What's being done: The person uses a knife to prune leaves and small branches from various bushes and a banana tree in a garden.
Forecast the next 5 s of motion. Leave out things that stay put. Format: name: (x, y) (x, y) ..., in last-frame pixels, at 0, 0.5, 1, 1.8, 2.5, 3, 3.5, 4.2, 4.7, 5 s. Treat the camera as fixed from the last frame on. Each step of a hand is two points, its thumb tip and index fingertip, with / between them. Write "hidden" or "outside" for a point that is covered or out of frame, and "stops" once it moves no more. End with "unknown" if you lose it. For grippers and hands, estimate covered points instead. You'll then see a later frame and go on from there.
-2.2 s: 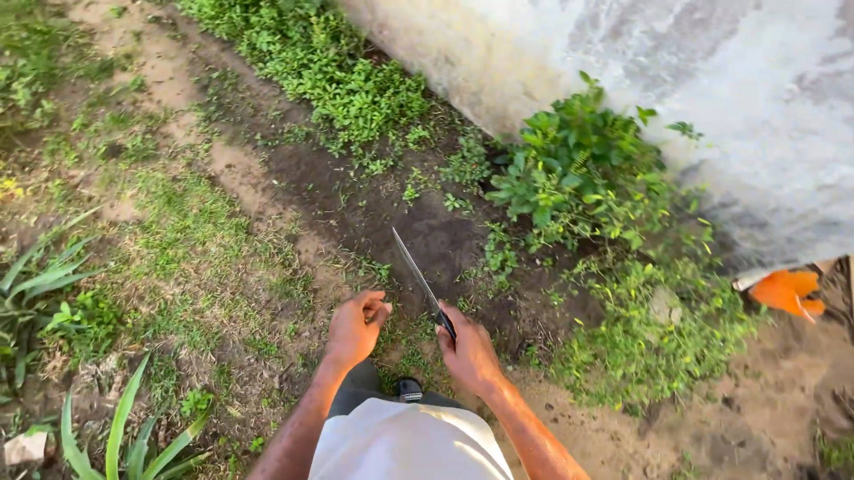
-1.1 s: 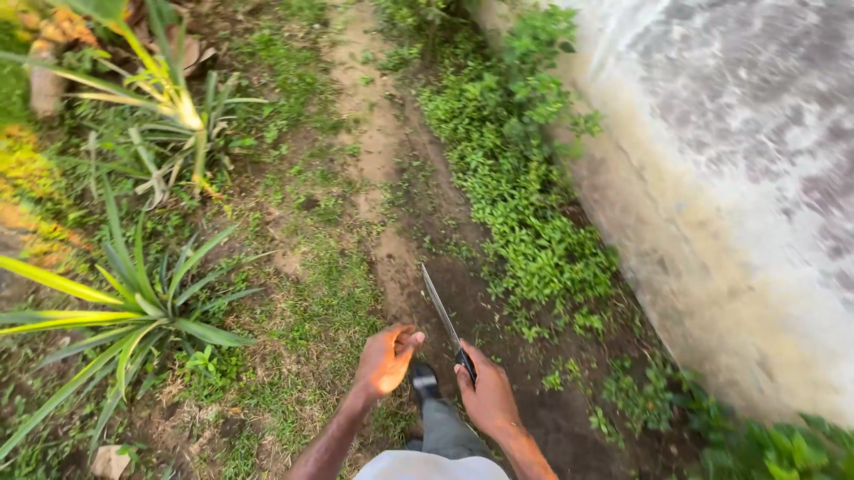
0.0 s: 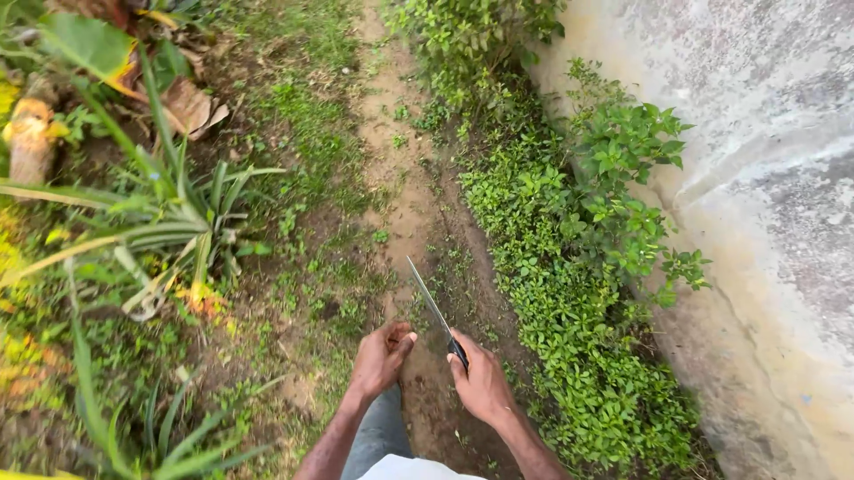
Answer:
black-handled knife: (439, 315) (450, 200) (471, 140) (479, 123) (470, 142) (476, 171) (499, 194) (442, 51) (425, 45) (415, 38)
left hand: (414, 335)/(406, 327) (420, 209)/(416, 208) (444, 162)/(437, 167) (463, 123)/(463, 125) (457, 105)/(456, 103) (475, 145)/(473, 145) (475, 150)/(474, 151) (413, 66)/(416, 61) (410, 66)/(413, 72) (407, 61)/(411, 66)
right hand: (452, 356)/(454, 328) (457, 231)/(463, 215) (484, 162)/(484, 152) (485, 134)/(481, 124) (474, 149)/(471, 148) (476, 178)/(480, 170) (503, 206)/(505, 195) (455, 72)/(454, 59) (435, 60)/(435, 54) (421, 47)/(422, 45)

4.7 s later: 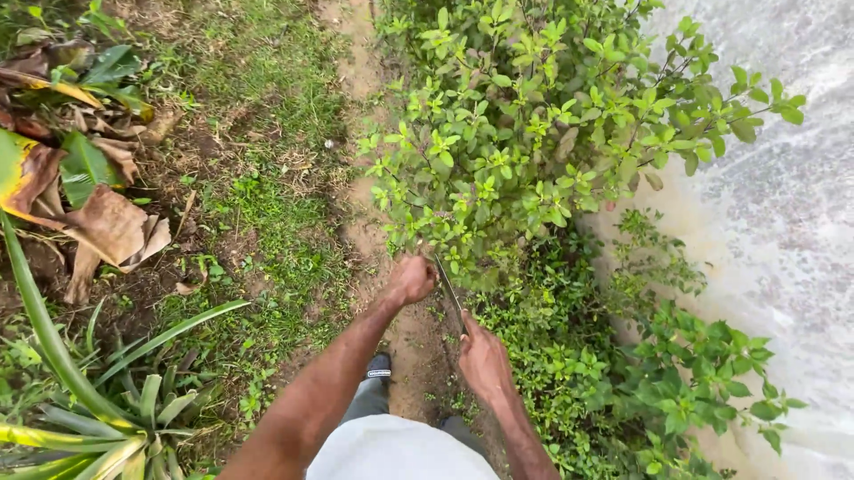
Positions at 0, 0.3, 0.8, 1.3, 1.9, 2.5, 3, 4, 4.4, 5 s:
black-handled knife: (452, 299) (437, 295) (436, 287) (469, 280) (449, 253) (420, 256) (407, 256) (450, 274) (443, 233) (432, 229)
left hand: (422, 278)/(427, 283) (420, 280)/(424, 282) (413, 238)/(414, 243) (407, 219)/(415, 222) (431, 237)/(433, 236) (417, 237)/(420, 238) (407, 227)/(409, 228) (447, 217)/(437, 194) (435, 232)/(441, 202) (426, 204)/(431, 205)
right hand: (469, 341)/(467, 312) (448, 326)/(447, 303) (446, 325)/(449, 297) (487, 323)/(486, 290) (439, 293)/(458, 266) (407, 292)/(427, 269) (397, 290)/(416, 267) (429, 317)/(454, 292) (426, 273)/(447, 250) (418, 261)/(438, 242)

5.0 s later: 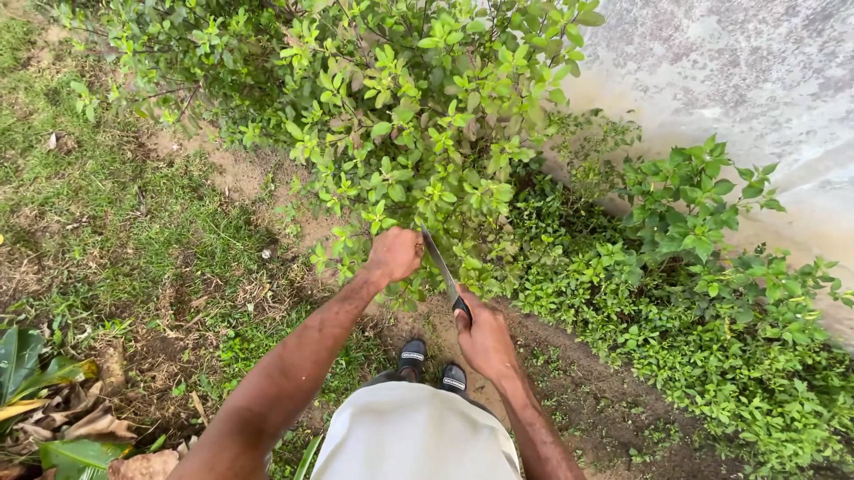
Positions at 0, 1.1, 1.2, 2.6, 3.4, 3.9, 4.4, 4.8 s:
black-handled knife: (447, 277) (412, 286) (430, 289) (450, 274) (371, 244) (355, 250) (361, 274) (355, 292)
left hand: (414, 252)/(417, 249) (419, 225)/(418, 224) (426, 222)/(425, 228) (391, 248)/(399, 236) (352, 229)/(357, 200) (337, 221)/(349, 220) (352, 231)/(344, 234) (344, 250)/(336, 244)
right hand: (460, 311)/(459, 282) (418, 305)/(412, 278) (440, 312)/(435, 287) (468, 319)/(465, 283) (383, 276)/(383, 247) (366, 289)/(370, 258) (376, 310)/(377, 279) (368, 327)/(368, 296)

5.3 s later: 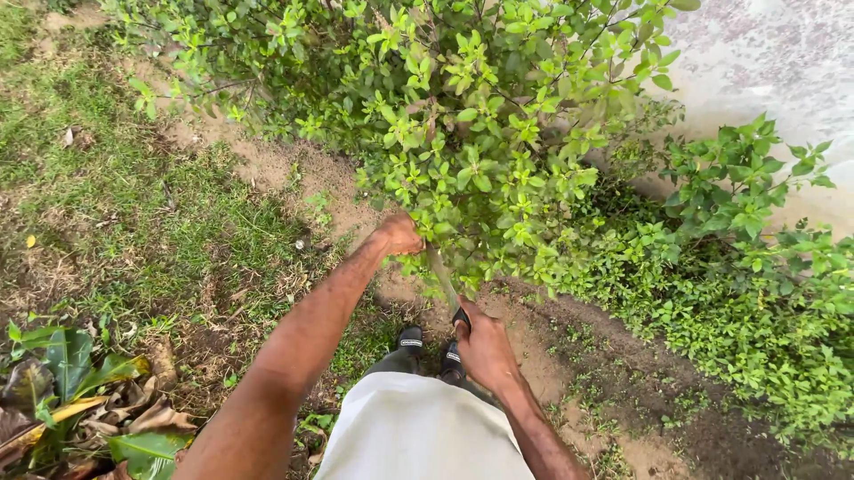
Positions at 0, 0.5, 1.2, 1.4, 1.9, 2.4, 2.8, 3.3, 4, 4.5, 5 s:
black-handled knife: (448, 289) (433, 278) (419, 267) (409, 274) (430, 263) (445, 284) (443, 282) (437, 283) (437, 269) (427, 262) (405, 274)
left hand: (415, 247)/(415, 248) (410, 245)/(413, 235) (406, 240)/(400, 237) (410, 240)/(403, 243) (400, 213)/(395, 216) (407, 244)/(409, 250) (418, 283)/(405, 274) (410, 267)/(410, 266) (432, 239)/(429, 245) (417, 238)/(417, 243) (401, 228)/(401, 230)
right hand: (460, 323)/(459, 292) (442, 308)/(446, 281) (429, 297)/(430, 272) (419, 294)/(416, 271) (437, 292)/(439, 268) (449, 317)/(456, 288) (445, 317)/(453, 290) (440, 319)/(448, 295) (437, 298)/(446, 279) (430, 295)/(436, 273) (411, 297)/(408, 279)

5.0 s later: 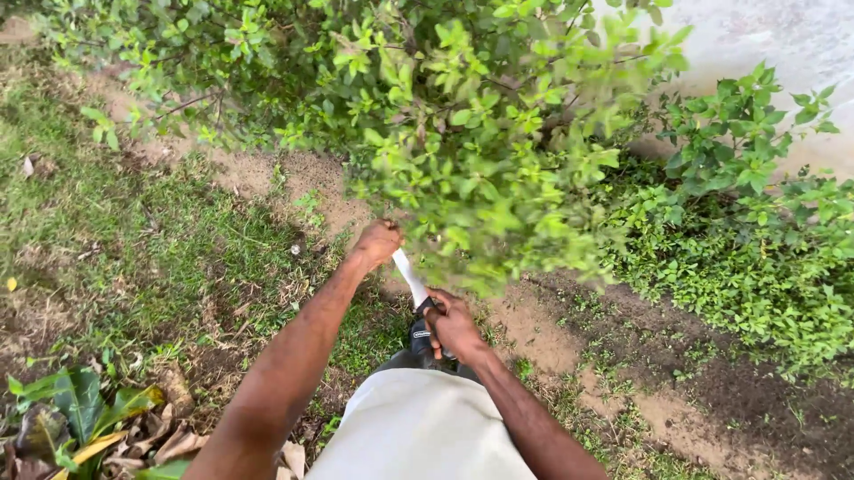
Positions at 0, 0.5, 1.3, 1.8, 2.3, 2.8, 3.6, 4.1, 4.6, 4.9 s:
black-handled knife: (416, 288) (467, 323) (542, 347) (550, 334) (524, 315) (503, 324) (556, 330) (571, 328) (543, 312) (525, 306)
left hand: (403, 233)/(403, 236) (442, 282)/(450, 287) (509, 297)/(497, 295) (483, 285)/(476, 285) (480, 289)/(475, 292) (473, 301)/(464, 306) (504, 291)/(499, 277) (513, 265)/(501, 252) (474, 267)/(476, 267) (468, 275)/(472, 271)
right hand: (426, 312)/(420, 292) (485, 354)/(475, 329) (567, 384)/(557, 359) (572, 370)/(562, 340) (547, 352)/(536, 319) (519, 354)/(511, 339) (578, 362)/(568, 338) (594, 366)/(580, 342) (565, 347)/(553, 316) (546, 334)/(532, 306)

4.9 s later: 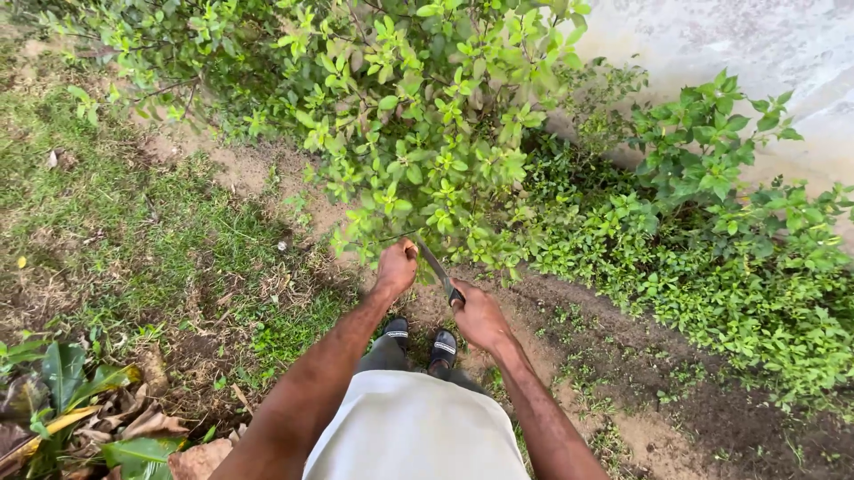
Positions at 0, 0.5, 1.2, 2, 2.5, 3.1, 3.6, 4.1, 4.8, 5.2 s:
black-handled knife: (442, 275) (419, 283) (432, 232) (572, 224) (575, 219) (496, 107) (464, 51) (436, 50) (549, 41) outside
left hand: (410, 255)/(414, 252) (408, 249)/(415, 250) (425, 224)/(429, 228) (521, 230)/(518, 242) (525, 147)/(533, 146) (469, 22)/(484, 5) (473, 23)/(473, 24) outside outside outside
right hand: (458, 302)/(451, 277) (421, 293)/(414, 282) (396, 273)/(426, 276) (527, 266)/(544, 269) (549, 265)/(554, 263) (486, 151)/(499, 128) (452, 88)/(476, 58) (427, 67)/(452, 43) (520, 82)/(562, 56) (539, 28)/outside

